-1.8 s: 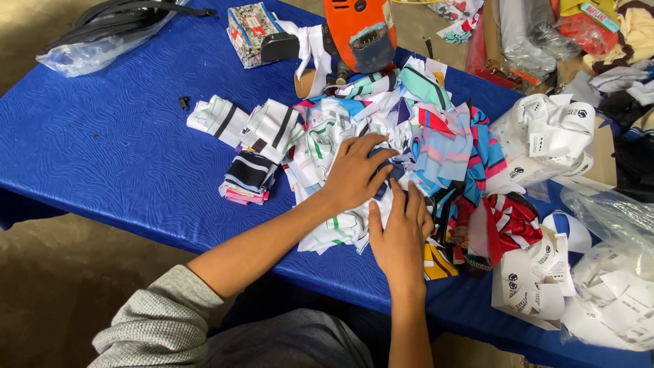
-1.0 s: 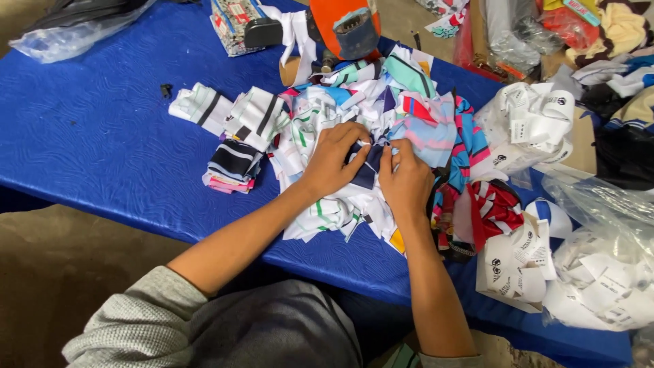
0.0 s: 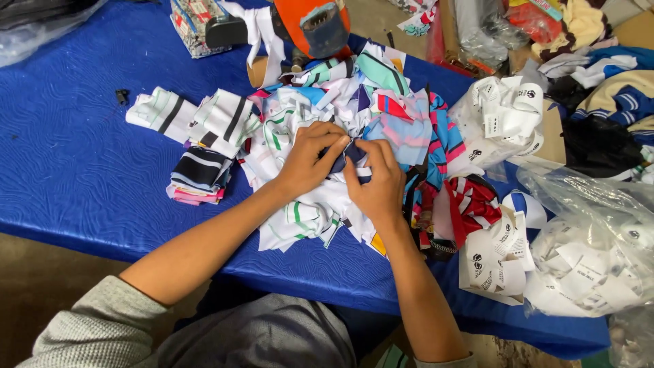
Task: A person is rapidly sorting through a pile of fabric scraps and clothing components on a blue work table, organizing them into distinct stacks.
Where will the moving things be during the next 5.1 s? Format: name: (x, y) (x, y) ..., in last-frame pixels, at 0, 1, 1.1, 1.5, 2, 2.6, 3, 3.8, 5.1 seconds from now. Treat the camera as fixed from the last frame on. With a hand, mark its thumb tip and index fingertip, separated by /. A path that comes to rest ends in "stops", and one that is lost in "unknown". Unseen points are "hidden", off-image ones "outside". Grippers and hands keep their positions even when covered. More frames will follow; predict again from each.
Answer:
navy fabric strip: (347, 155) (370, 149) (372, 150) (365, 145) (339, 188) (320, 209) stops
light blue fabric strip with pink and red stripes: (401, 125) (401, 125) (401, 125) (401, 125) (392, 128) (358, 146) (359, 189) (363, 210) (363, 210)
mint green fabric strips with black stripe: (382, 72) (382, 72) (382, 72) (382, 72) (382, 72) (382, 72) (382, 72) (352, 154) (349, 150)
left hand: (346, 138)/(347, 154) (344, 154)/(356, 137) (346, 156)/(356, 138) (318, 109)/(332, 131) (340, 161)/(341, 143) (354, 145)/(357, 137) (362, 196)/(356, 202) (352, 138)/(360, 145) (329, 118)/(327, 96)
right hand: (348, 158)/(355, 145) (413, 145)/(419, 136) (414, 145)/(417, 135) (409, 144)/(393, 152) (390, 145)/(390, 140) (331, 174)/(331, 172) (378, 130)/(380, 128) (329, 192)/(335, 194) (358, 152)/(358, 156)

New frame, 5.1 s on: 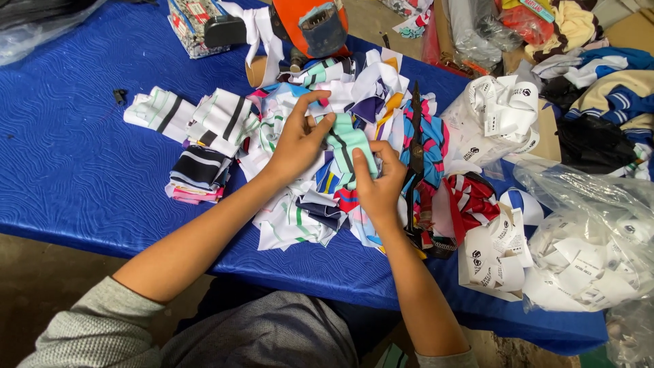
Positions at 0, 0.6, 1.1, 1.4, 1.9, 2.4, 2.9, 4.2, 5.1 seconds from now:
mint green fabric strips with black stripe: (348, 148) (337, 151) (349, 153) (366, 141) (346, 153) (350, 144) (355, 140) (370, 137) (351, 119)
left hand: (328, 116)/(326, 95) (337, 119)/(338, 100) (355, 142)/(352, 110) (352, 154)/(357, 151) (344, 132)/(352, 131) (352, 145)/(347, 106) (354, 121)/(346, 97) (364, 143)/(364, 139) (339, 115)/(343, 113)
right hand: (357, 150)/(357, 154) (349, 160)/(338, 161) (365, 139)/(361, 140) (403, 116)/(398, 120) (357, 138)/(371, 115) (359, 122)/(356, 126) (355, 129)/(359, 121) (379, 127)/(378, 125) (367, 143)/(365, 125)

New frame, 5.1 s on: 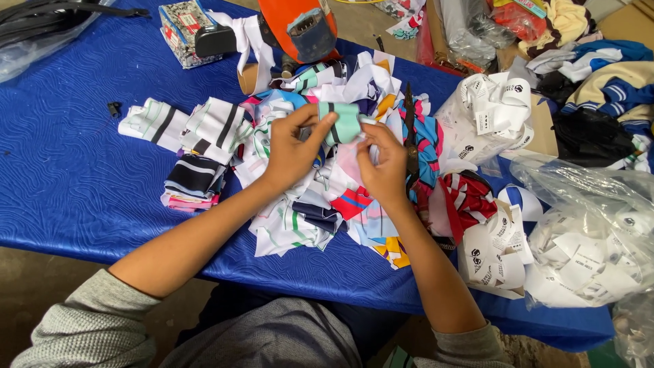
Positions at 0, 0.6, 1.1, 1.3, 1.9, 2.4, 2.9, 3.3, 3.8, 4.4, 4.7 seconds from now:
mint green fabric strips with black stripe: (340, 122) (351, 127) (340, 133) (316, 106) (324, 106) (341, 121) (330, 137) (335, 135) (349, 134) (357, 146) (353, 148)
left hand: (329, 118)/(333, 115) (359, 158)/(354, 126) (324, 121)/(335, 128) (319, 103)/(316, 77) (334, 118)/(319, 73) (319, 105)/(320, 135) (350, 136)/(354, 120) (340, 126)/(342, 124) (325, 121)/(333, 112) (343, 136)/(346, 114) (348, 138)/(349, 115)
right hand: (358, 145)/(355, 127) (361, 140)/(359, 148) (365, 133)/(360, 127) (357, 146)/(339, 152) (343, 144)/(347, 143) (375, 132)/(383, 119) (362, 138)/(361, 124) (348, 144)/(360, 123) (385, 129)/(377, 129) (387, 127)/(375, 130) (382, 130)/(373, 130)

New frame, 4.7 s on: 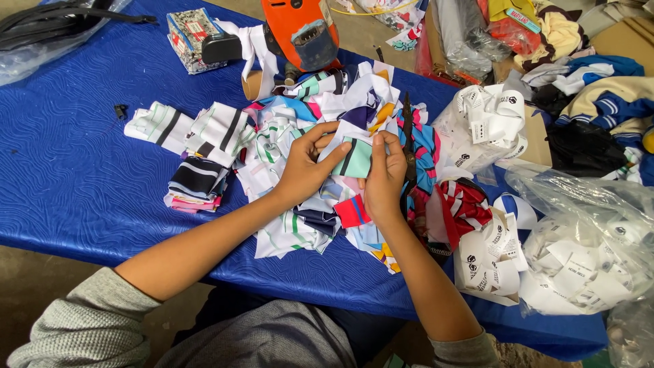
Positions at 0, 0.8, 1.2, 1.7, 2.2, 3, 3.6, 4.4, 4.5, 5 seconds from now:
mint green fabric strips with black stripe: (354, 155) (345, 158) (342, 161) (341, 160) (343, 159) (319, 119) (365, 112) (310, 101) (312, 106) (302, 110)
left hand: (349, 145)/(350, 123) (337, 128)/(349, 125) (335, 131)/(344, 134) (337, 128)/(344, 130) (347, 134)/(346, 129) (299, 73)/(305, 73) outside/(376, 3) (255, 3)/(267, 16) (249, 14)/(259, 22) (223, 40)/(228, 53)
right hand: (382, 139)/(373, 139) (371, 142)/(368, 142) (367, 143)/(365, 143) (358, 143)/(355, 139) (363, 141)/(362, 134) (349, 159)/(346, 168) (377, 175)/(363, 175) (350, 181)/(350, 193) (351, 181)/(354, 192) (366, 170)/(363, 169)

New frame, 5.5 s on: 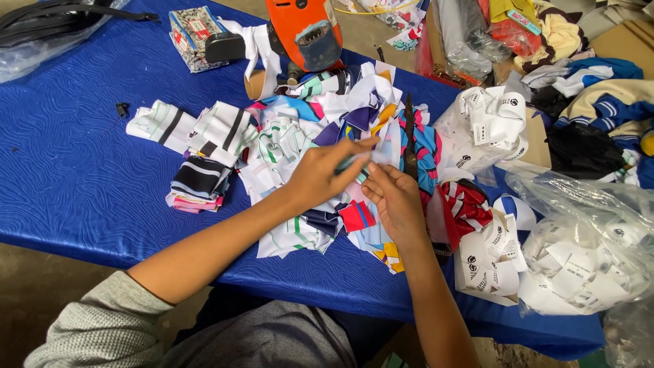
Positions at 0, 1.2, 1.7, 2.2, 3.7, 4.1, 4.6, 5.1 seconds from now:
mint green fabric strips with black stripe: (356, 167) (356, 171) (350, 170) (353, 156) (360, 158) (364, 162) (364, 159) (365, 153)
left hand: (370, 160)/(368, 157) (367, 174)/(376, 167) (368, 169)/(375, 163) (352, 117)/(360, 118) (350, 139)/(358, 138) (364, 155)/(366, 145) (360, 154)/(371, 153) (338, 137)/(352, 146)
right hand: (369, 163)/(369, 168) (383, 159)/(376, 166) (386, 165)/(379, 164) (349, 181)/(344, 178) (373, 161)/(369, 162) (372, 159)/(369, 161) (371, 163)/(366, 149) (383, 153)/(384, 148)

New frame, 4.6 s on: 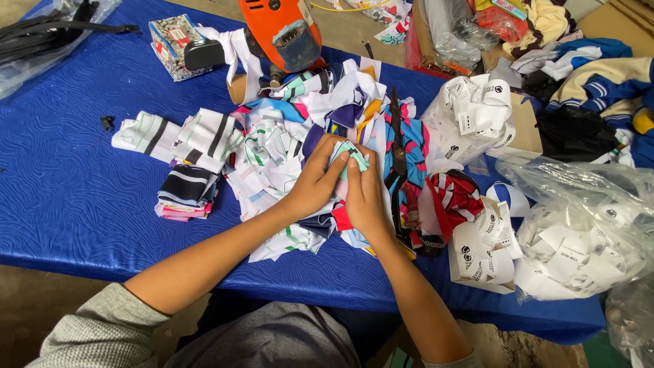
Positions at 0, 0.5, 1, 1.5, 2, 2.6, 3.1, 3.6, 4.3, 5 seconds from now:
light blue fabric strip with pink and red stripes: (348, 224) (348, 224) (348, 224) (348, 224) (348, 224) (348, 199) (346, 199) (328, 219) stops
mint green fabric strips with black stripe: (349, 156) (351, 150) (171, 192) (168, 189) (184, 184) stops
purple, yellow and white fabric strip: (335, 123) (335, 123) (335, 123) (335, 123) (335, 123) (333, 123) (323, 138) (347, 146) (324, 134) (336, 149)
left hand: (344, 151)/(355, 150) (322, 135)/(338, 144) (343, 152)/(347, 152) (343, 157)/(346, 158) (334, 165)/(335, 150) (319, 142)/(322, 139) (333, 147)/(340, 154) (336, 149)/(344, 144) (284, 121)/(296, 126) (327, 136)/(321, 128)
right hand: (355, 160)/(350, 146) (367, 149)/(367, 144) (172, 179)/(163, 174) (171, 177)/(163, 166) (314, 151)/(314, 148) (361, 153)/(364, 140) (357, 148)/(353, 131) (323, 182)/(321, 177) (366, 155)/(365, 149) (345, 159)/(350, 148)

